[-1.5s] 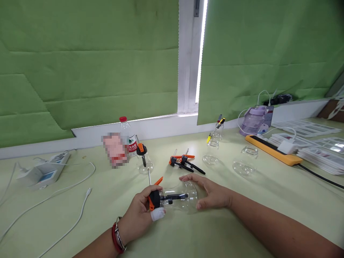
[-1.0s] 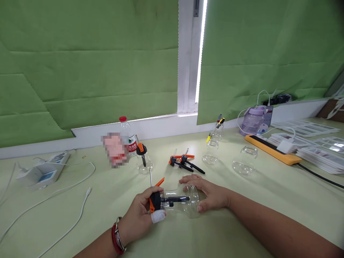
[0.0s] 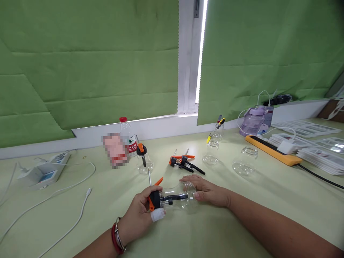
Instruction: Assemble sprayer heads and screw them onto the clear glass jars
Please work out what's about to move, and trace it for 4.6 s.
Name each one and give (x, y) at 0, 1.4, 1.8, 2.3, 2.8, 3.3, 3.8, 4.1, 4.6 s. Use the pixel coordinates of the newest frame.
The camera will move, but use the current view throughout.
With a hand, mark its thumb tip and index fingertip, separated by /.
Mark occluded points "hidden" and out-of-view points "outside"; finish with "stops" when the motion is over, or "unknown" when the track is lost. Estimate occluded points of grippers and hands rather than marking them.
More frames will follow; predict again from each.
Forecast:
right hand: (193, 198)/(182, 189) (193, 198)/(182, 185) (196, 214)/(182, 180) (193, 200)/(182, 191) (195, 211)/(182, 179) (192, 195)/(181, 190) (196, 214)/(182, 178) (197, 215)/(183, 181) (198, 212)/(183, 191)

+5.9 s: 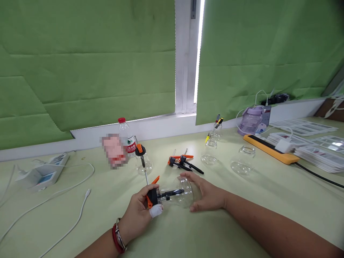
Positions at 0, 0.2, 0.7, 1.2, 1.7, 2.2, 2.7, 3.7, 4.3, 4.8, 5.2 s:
black and orange sprayer head: (154, 196) (154, 197) (158, 206) (154, 198) (154, 189) (166, 184) (162, 168) (161, 147) (165, 147) stops
clear glass jar: (178, 193) (178, 194) (185, 205) (173, 197) (169, 191) (171, 200) (165, 185) (163, 161) (167, 162) stops
glass jar with orange sprayer head: (142, 161) (142, 161) (142, 161) (142, 161) (142, 161) (142, 161) (142, 161) (142, 161) (144, 157) (153, 156) (151, 155)
black and orange sprayer head: (173, 162) (173, 162) (173, 162) (173, 162) (173, 162) (173, 162) (173, 162) (173, 162) (177, 162) (184, 150) (181, 162)
left hand: (163, 207)/(161, 188) (164, 209)/(162, 189) (164, 220)/(164, 195) (157, 208)/(148, 176) (161, 200)/(150, 172) (165, 205)/(168, 185) (152, 198)/(171, 182) (157, 170)/(166, 157) (154, 165)/(136, 152) (160, 169)/(147, 152) (165, 175)/(148, 154)
right hand: (193, 213)/(182, 174) (193, 213)/(181, 178) (191, 199)/(183, 199) (186, 205)/(174, 183) (183, 215)/(175, 177) (183, 219)/(171, 187) (184, 215)/(174, 183) (192, 171)/(190, 172) (192, 169)/(192, 172) (196, 162)/(197, 166) (198, 169)/(197, 171)

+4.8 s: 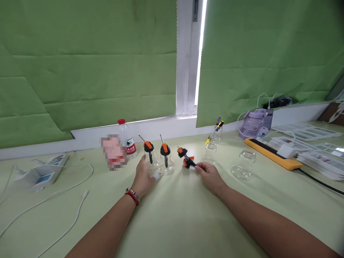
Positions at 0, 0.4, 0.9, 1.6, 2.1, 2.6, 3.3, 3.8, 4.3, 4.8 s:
black and orange sprayer head: (183, 153) (180, 167) (163, 205) (160, 205) (156, 202) (147, 193) (150, 194) (159, 202) (158, 203) (161, 210)
clear glass jar: (244, 166) (244, 166) (244, 166) (244, 166) (241, 163) (203, 172) (187, 187) (186, 198) (185, 199) (186, 203)
left hand: (159, 173)/(146, 155) (164, 179)/(147, 156) (171, 218)/(169, 195) (169, 218)/(169, 197) (167, 216)/(166, 194) (156, 201)/(155, 186) (158, 202)/(158, 186) (166, 212)/(166, 192) (165, 212)/(165, 192) (167, 220)/(169, 198)
right hand: (195, 166)/(196, 170) (197, 173)/(196, 176) (188, 196)/(187, 193) (237, 158)/(262, 144) (234, 170)/(246, 159) (211, 183)/(205, 164) (192, 179)/(190, 176) (191, 193)/(188, 185) (190, 199)/(186, 184) (192, 185)/(184, 188)

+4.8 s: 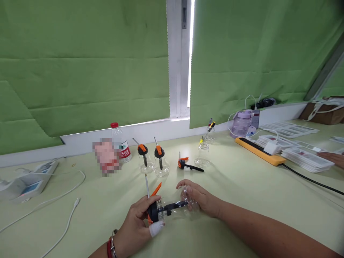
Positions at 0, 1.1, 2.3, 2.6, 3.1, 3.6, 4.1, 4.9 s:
black and orange sprayer head: (154, 211) (150, 202) (151, 204) (152, 206) (149, 204) stops
clear glass jar: (180, 204) (175, 196) (176, 198) stops
left hand: (162, 221)/(163, 200) (159, 211)/(158, 194) (160, 214)/(159, 196) (161, 216)/(161, 197) (159, 212)/(158, 194) stops
right hand: (185, 186)/(178, 189) (187, 204)/(178, 178) (187, 208)/(178, 183) (184, 196)/(178, 193) (187, 212)/(178, 183) (184, 194)/(177, 190) (189, 206)/(178, 191) (188, 215)/(177, 182)

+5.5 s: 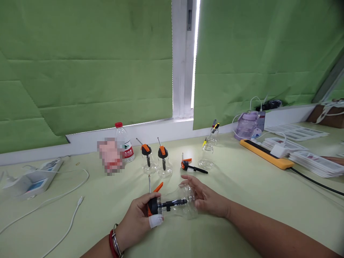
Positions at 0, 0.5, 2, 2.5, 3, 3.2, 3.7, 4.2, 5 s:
right hand: (195, 205)/(182, 179) (193, 200)/(185, 197) (192, 190)/(183, 198) (191, 198)/(180, 191) (196, 204)/(181, 183) (195, 210)/(181, 184) (192, 195)/(183, 196) (195, 212)/(181, 186) (193, 197)/(190, 201)

